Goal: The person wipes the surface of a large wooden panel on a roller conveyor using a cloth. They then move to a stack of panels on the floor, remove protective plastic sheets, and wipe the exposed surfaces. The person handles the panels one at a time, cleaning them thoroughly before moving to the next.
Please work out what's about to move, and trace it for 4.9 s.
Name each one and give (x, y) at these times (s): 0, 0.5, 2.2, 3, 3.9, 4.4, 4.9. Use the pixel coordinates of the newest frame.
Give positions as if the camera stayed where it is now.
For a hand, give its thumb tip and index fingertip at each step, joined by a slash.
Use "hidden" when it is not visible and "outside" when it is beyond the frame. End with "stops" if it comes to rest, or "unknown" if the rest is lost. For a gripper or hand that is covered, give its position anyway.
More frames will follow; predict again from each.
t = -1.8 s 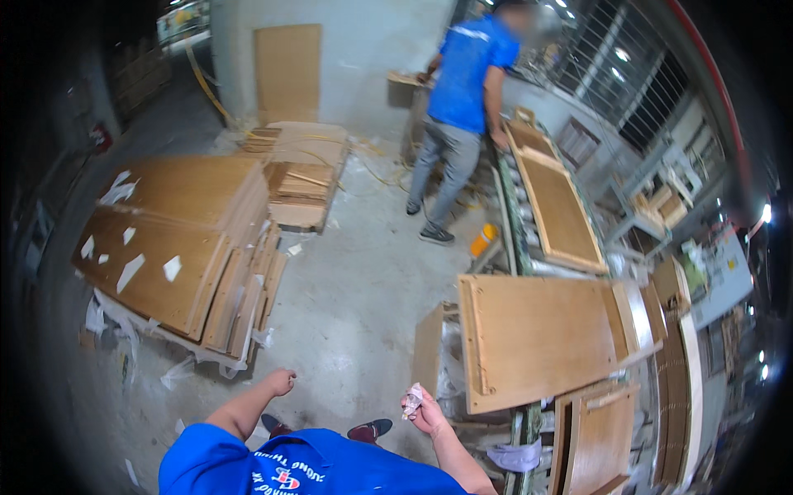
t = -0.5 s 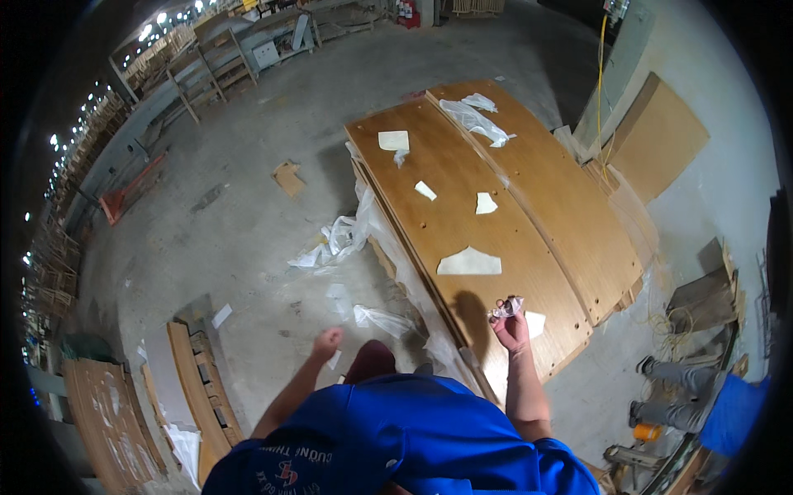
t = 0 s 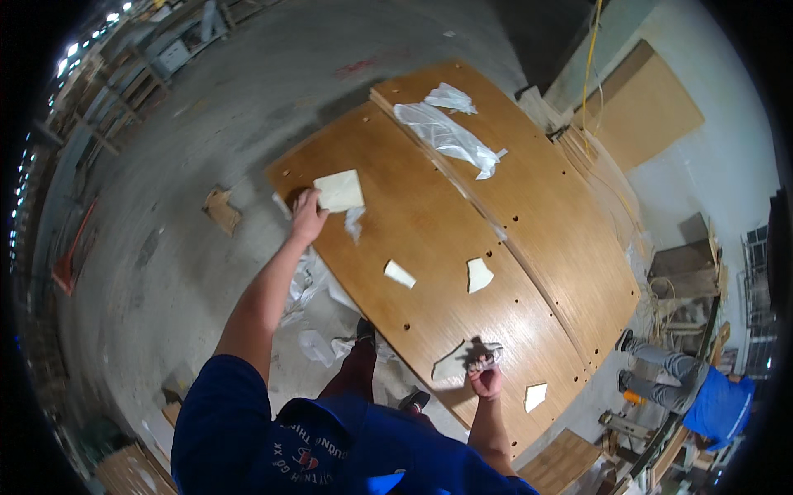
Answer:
small crumpled pinkish-white cloth: (486, 355) (487, 368) (493, 404) (511, 434) (525, 462) (491, 356) (450, 327)
bunch of white foam and plastic scraps: (444, 134) (444, 145) (447, 291) (465, 349) (513, 408) (315, 399) (270, 352)
left hand: (325, 212)/(316, 191) (428, 152)/(430, 142) (446, 283)/(449, 273) (459, 358)/(465, 329) (509, 408)/(523, 405) (312, 406)/(306, 390) (269, 350)/(270, 343)
right hand: (496, 357)/(489, 351) (493, 365)/(487, 360) (497, 401)/(495, 394) (517, 432)/(514, 426) (531, 462)/(528, 457) (491, 350)/(487, 349) (457, 316)/(454, 318)

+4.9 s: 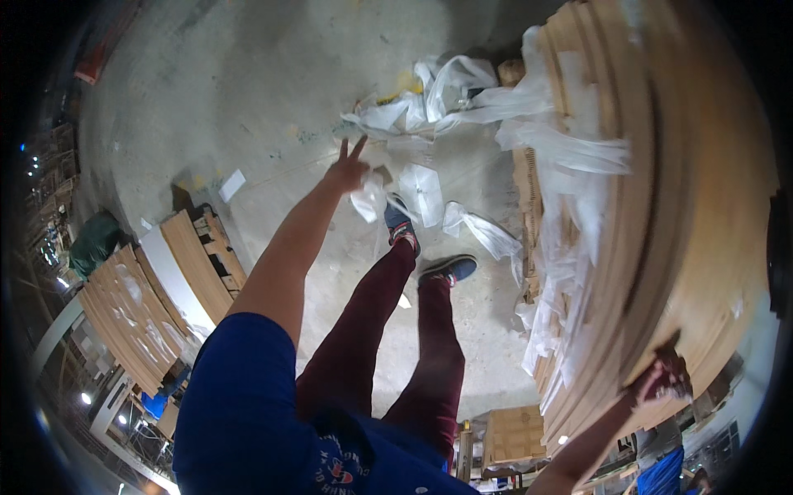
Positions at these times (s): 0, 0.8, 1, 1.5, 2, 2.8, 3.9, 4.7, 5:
small crumpled pinkish-white cloth: (670, 386) hidden hidden hidden (671, 376) (434, 483) (402, 486) outside outside
bunch of white foam and plastic scraps: (369, 196) (447, 118) (454, 126) (452, 217) (425, 221) (483, 437) (457, 478) hidden hidden
crumpled white wrapping strips: (415, 99) (415, 99) (451, 93) hidden hidden hidden hidden hidden hidden
left hand: (366, 188)/(370, 176) (443, 99)/(453, 69) (441, 115)/(445, 96) (441, 218)/(445, 212) (416, 247)/(416, 220) (478, 436)/(485, 436) (466, 480)/(469, 474) (431, 484)/(430, 476) outside
right hand: (686, 387)/(682, 386) (674, 364)/(671, 365) (675, 371)/(672, 373) (674, 374)/(672, 377) (677, 375)/(675, 372) (442, 484)/(444, 483) (398, 486)/(402, 486) outside outside

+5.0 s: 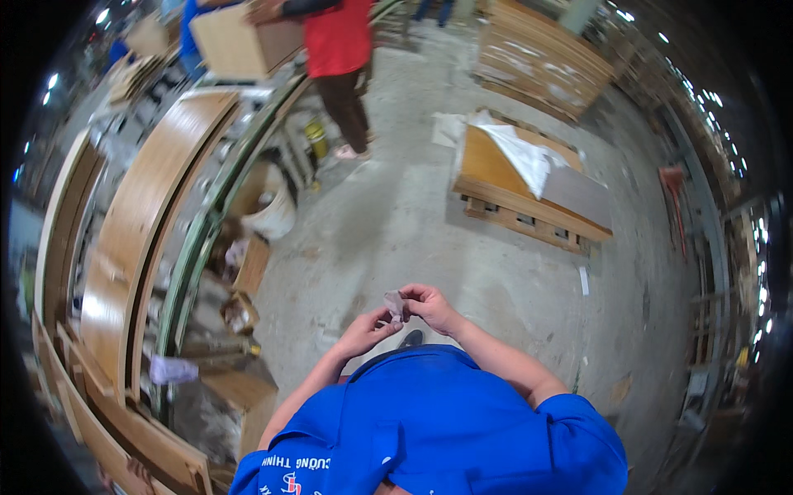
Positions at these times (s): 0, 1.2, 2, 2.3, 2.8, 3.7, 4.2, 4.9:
small crumpled pinkish-white cloth: (394, 306) (558, 175) (550, 197) (562, 168) (591, 222) (590, 229) (588, 229) (607, 235)
large white foam sheet: (523, 156) (523, 156) (532, 137) (544, 129) (537, 139) (521, 163) (529, 165) (536, 190)
left hand: (399, 327)/(401, 317) (511, 157)/(504, 164) (525, 122)/(522, 123) (542, 162)/(544, 164) (552, 152)/(542, 145) (521, 176)/(513, 170) (525, 176)/(520, 169) (522, 190)/(513, 188)
right hand: (403, 302)/(397, 299) (555, 172)/(553, 171) (549, 194)/(546, 196) (562, 165)/(560, 167) (589, 221)/(588, 221) (590, 228)/(588, 229) (587, 228)/(586, 228) (606, 233)/(604, 233)

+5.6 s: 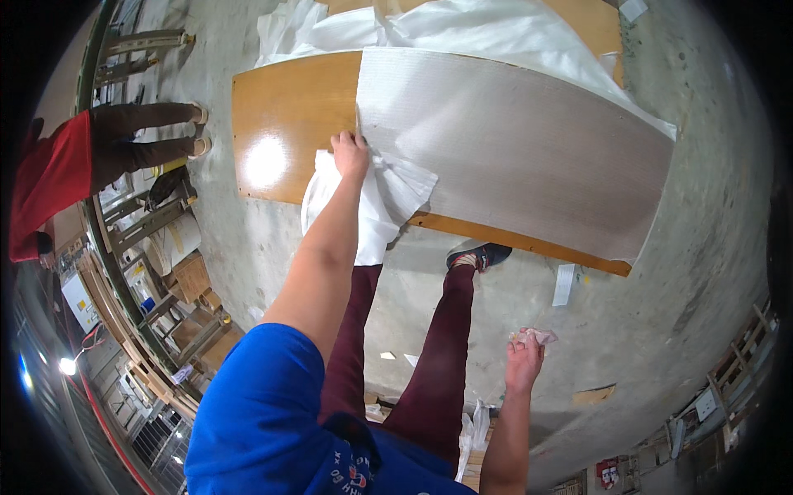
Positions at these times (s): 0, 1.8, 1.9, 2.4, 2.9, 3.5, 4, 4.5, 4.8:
small crumpled pinkish-white cloth: (533, 337) (631, 415) (638, 407) (623, 378) (231, 403) (162, 342) (133, 339) (177, 358) (180, 354)
large white foam sheet: (365, 198) hidden hidden (304, 358) (304, 393) (290, 459) (280, 470) (221, 381) (236, 367)
right hand: (532, 336)/(534, 331) (631, 411)/(635, 405) (639, 408)/(644, 402) (619, 380)/(626, 369) (227, 405)/(223, 395) (161, 342)/(161, 341) (134, 340)/(134, 339) (177, 359)/(177, 357) (183, 355)/(183, 353)

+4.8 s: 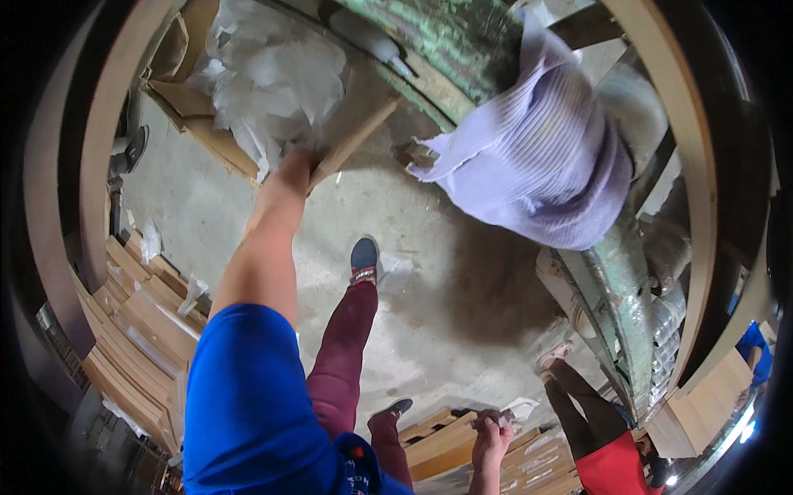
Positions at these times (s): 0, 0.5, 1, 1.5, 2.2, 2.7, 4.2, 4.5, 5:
small crumpled pinkish-white cloth: (494, 420) (481, 461) outside outside outside outside outside outside (480, 487)
left hand: (323, 154)/(327, 149) (387, 322)/(393, 315) outside outside outside outside outside outside (465, 488)/(462, 484)
right hand: (487, 420)/(489, 413) (471, 465)/(475, 458) outside outside outside outside outside outside (479, 488)/(483, 486)

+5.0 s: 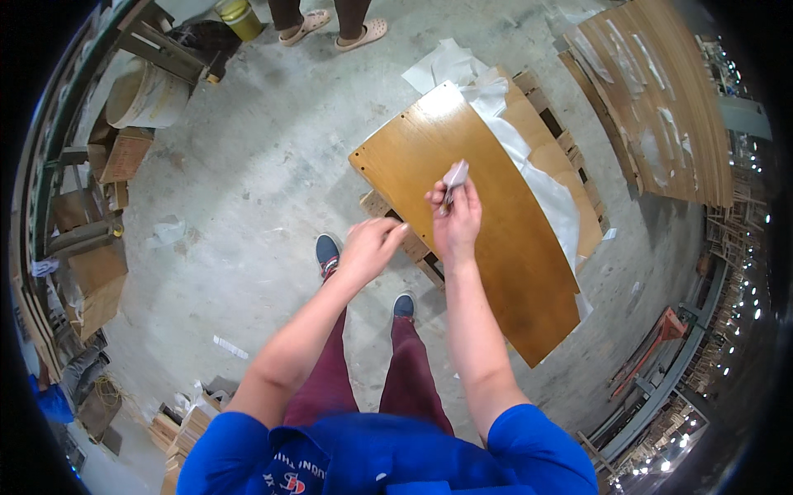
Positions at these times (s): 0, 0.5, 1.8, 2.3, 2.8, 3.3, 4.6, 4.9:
small crumpled pinkish-white cloth: (455, 179) (450, 124) (453, 87) (415, 112) (408, 118) (366, 150) (382, 177) (411, 207)
left hand: (404, 230)/(397, 235) (371, 271)/(371, 265) (368, 295)/(368, 277) (374, 302)/(374, 285) (376, 308)/(376, 290) (379, 313)/(378, 296) (377, 299)/(375, 284) (371, 288)/(370, 273)
right hand: (458, 184)/(452, 170) (455, 123)/(453, 115) (457, 84)/(457, 82) (419, 109)/(418, 106) (412, 114)/(412, 111) (371, 146)/(368, 144) (387, 174)/(384, 171) (417, 206)/(415, 203)

